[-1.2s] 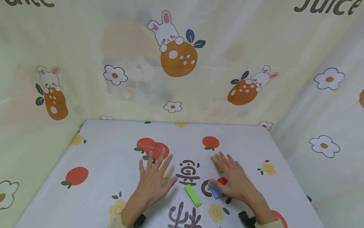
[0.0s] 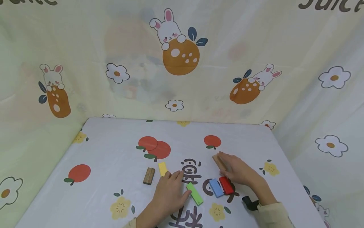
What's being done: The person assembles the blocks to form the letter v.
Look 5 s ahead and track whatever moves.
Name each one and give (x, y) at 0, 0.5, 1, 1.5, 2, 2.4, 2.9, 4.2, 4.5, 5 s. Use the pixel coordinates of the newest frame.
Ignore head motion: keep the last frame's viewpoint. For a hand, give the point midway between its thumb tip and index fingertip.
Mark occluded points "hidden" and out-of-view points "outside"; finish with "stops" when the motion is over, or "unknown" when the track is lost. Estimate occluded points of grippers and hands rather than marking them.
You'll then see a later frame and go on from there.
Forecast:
green block: (195, 194) (195, 194) (195, 194) (197, 194) (197, 193) (196, 193) (196, 192) (185, 180) (183, 177) (181, 174)
light brown wooden block: (219, 163) (219, 163) (219, 163) (220, 163) (220, 163) (220, 163) (220, 163) (218, 164) (216, 163) (209, 166)
left hand: (193, 180) (196, 189) (198, 191) (199, 192) (199, 195) (199, 195) (199, 193) (190, 181) (188, 178) (186, 174)
right hand: (224, 162) (224, 162) (223, 162) (223, 162) (224, 163) (224, 162) (225, 162) (223, 163) (222, 162) (215, 166)

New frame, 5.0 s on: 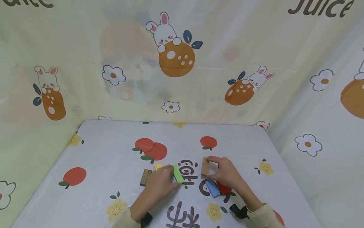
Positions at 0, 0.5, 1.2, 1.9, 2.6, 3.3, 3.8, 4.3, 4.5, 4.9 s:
light brown wooden block: (205, 167) (199, 169) (195, 171) (193, 172) stops
right hand: (211, 166) (205, 169) (201, 170) (199, 170) stops

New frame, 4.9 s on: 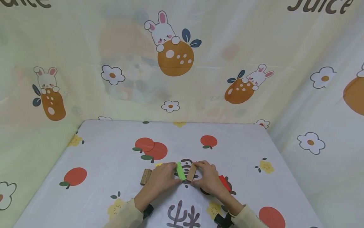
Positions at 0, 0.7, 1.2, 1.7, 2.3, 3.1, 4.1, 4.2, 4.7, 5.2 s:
blue block: hidden hidden (213, 187) (213, 187) (213, 187) (213, 187) (210, 177) (209, 176) (209, 167) (208, 164)
left hand: (186, 172) (185, 164) (195, 178) (198, 184) (200, 189) unknown
right hand: (198, 171) (202, 168) (210, 171) (214, 181) (218, 184) (218, 185) (216, 175) (216, 174) (215, 167) (215, 163)

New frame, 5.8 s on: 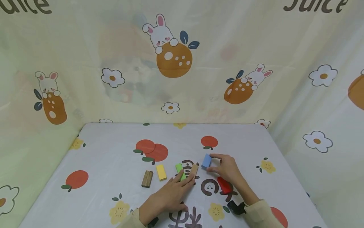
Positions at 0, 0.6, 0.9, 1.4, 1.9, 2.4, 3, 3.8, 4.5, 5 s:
blue block: (206, 161) (203, 160) (202, 160) (200, 159) stops
right hand: (213, 161) (211, 159) (210, 159) (207, 158) (206, 158) stops

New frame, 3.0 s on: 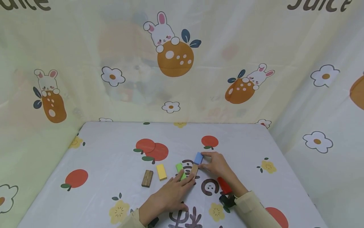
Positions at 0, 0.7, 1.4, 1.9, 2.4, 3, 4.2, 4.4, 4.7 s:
right hand: (205, 158) (205, 157) (205, 157) (205, 157) (205, 157) (213, 161) (227, 181) stops

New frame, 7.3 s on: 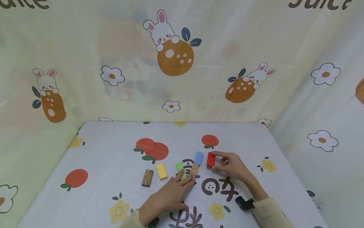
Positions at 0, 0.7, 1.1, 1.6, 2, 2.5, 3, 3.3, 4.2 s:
red block: (211, 160) (208, 155) (207, 152) (205, 149) (202, 147) stops
right hand: (216, 159) (214, 154) (213, 152) (211, 148) (208, 147) stops

